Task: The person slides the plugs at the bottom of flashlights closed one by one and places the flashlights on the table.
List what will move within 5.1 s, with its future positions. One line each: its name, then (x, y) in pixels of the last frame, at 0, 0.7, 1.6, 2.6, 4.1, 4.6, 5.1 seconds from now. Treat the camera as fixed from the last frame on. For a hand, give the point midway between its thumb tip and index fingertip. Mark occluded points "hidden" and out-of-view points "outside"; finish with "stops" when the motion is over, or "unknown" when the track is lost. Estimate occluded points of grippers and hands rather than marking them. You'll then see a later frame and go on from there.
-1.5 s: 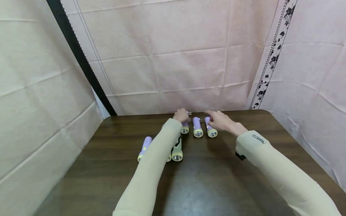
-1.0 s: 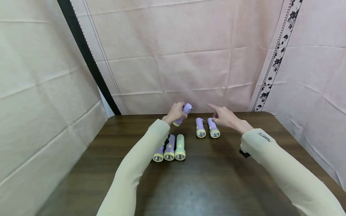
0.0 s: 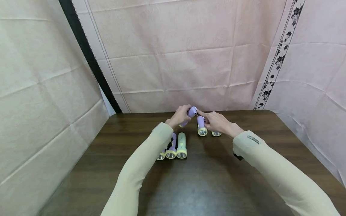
purple flashlight with yellow rim: (188, 116) (190, 118) (192, 146) stops
purple flashlight with yellow rim: (202, 126) (202, 126) (202, 126) (203, 127) (197, 115) stops
left hand: (190, 115) (193, 115) (195, 133) (202, 124) (197, 114) stops
right hand: (200, 117) (200, 115) (203, 114) (208, 114) (210, 113) (207, 113) (207, 112)

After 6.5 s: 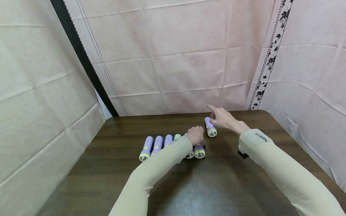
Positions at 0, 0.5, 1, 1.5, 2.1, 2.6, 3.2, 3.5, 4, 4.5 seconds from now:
purple flashlight with yellow rim: (210, 127) (210, 127) (212, 129) (210, 125) (206, 117) (207, 115) (209, 117) (209, 118) (209, 135) (209, 144)
left hand: (201, 139) (209, 127) (213, 123) (210, 120) (207, 115) (208, 115) (210, 115) (210, 114) (213, 126) (212, 135)
right hand: (207, 112) (211, 112) (218, 113) (221, 116) (218, 113) stops

